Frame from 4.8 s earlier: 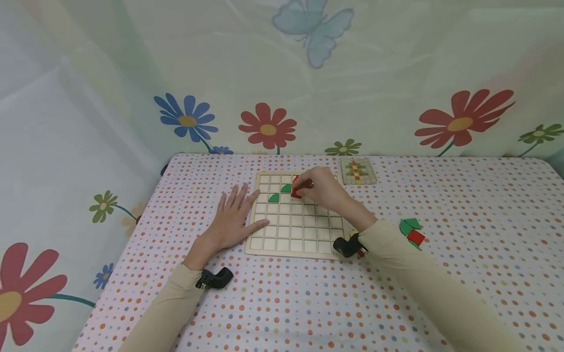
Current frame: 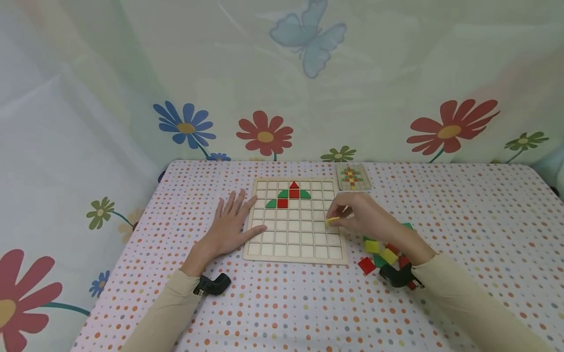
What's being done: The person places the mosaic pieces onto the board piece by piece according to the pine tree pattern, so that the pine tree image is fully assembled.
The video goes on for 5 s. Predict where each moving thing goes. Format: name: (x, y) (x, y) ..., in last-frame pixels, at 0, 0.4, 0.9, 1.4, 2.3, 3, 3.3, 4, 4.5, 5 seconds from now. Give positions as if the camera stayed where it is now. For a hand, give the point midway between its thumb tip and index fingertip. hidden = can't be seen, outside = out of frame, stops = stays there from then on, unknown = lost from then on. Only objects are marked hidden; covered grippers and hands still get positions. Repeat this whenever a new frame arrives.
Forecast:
yellow square tile: (333, 221) (297, 203) stops
red square tile: (367, 265) (367, 265) (367, 265) (367, 265) (367, 265) (367, 265) (368, 263) (362, 262) (362, 262) (320, 212)
right hand: (342, 224) (309, 203) (304, 201) (302, 201) (308, 203) (352, 250) (373, 271) (370, 271) (371, 268) (331, 214)

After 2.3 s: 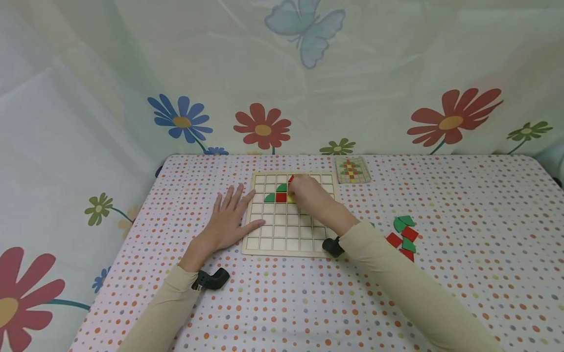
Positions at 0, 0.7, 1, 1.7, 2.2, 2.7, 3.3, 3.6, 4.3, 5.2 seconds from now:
red square tile: (365, 259) (365, 259) (368, 260) (363, 259) (362, 259) (320, 207) (304, 197) stops
right hand: (308, 198) (352, 245) (373, 265) (370, 265) (371, 263) (331, 209) (315, 194) (314, 196) (314, 195) (361, 216)

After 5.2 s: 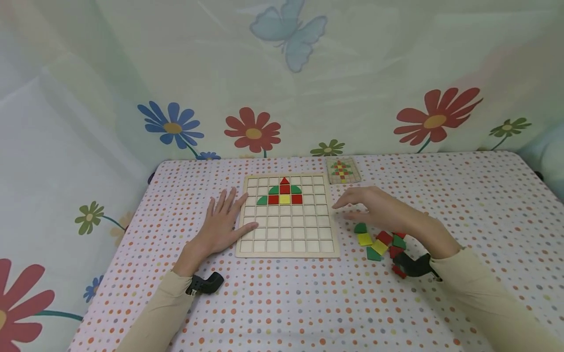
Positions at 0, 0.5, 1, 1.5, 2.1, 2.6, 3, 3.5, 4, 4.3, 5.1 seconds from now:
green quarter-circle tile: (360, 228) (359, 227) (357, 226) (358, 225) (318, 199) (308, 198) stops
right hand: (351, 215) (367, 233) (367, 231) (367, 229) (328, 203) (318, 196) (318, 196) (318, 196) (319, 197) (330, 207) (379, 259)

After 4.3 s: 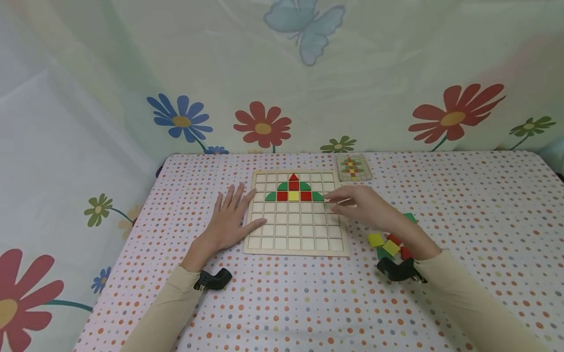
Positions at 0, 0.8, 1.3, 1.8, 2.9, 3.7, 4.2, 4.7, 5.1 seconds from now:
green quarter-circle tile: (383, 253) (383, 255) (380, 253) (378, 252) (320, 220) (282, 206) stops
right hand: (340, 206) (390, 259) (390, 255) (390, 256) (336, 223) (291, 202) (292, 202) (291, 204) (290, 206)

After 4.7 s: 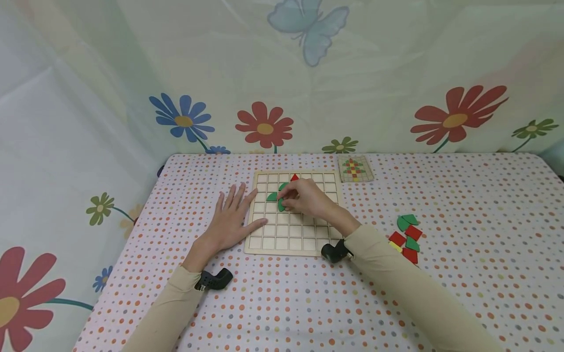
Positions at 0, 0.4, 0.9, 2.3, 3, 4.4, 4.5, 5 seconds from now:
red square tile: (397, 239) (397, 239) (397, 239) hidden (396, 238) (336, 209) (322, 207) (296, 206)
right hand: (292, 204) (291, 207) (292, 207) (341, 227) (403, 243) (345, 208) (332, 206) (305, 203)

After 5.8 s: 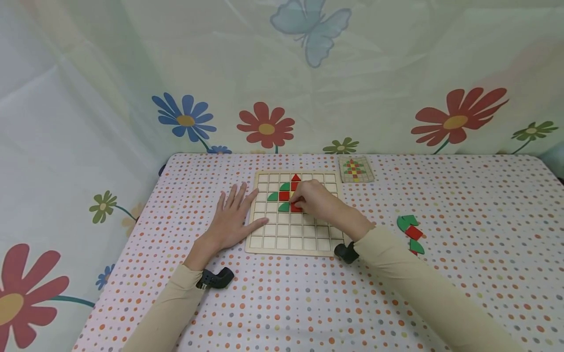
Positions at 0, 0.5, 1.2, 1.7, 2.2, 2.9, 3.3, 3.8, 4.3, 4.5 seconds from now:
green quarter-circle tile: (416, 246) (416, 246) (416, 246) (416, 246) (415, 244) (415, 243) (412, 241) (335, 207) (309, 207) (308, 207)
right hand: (305, 204) (304, 206) (324, 213) (406, 236) (425, 247) (428, 245) (423, 242) (346, 206) (316, 206) (315, 206)

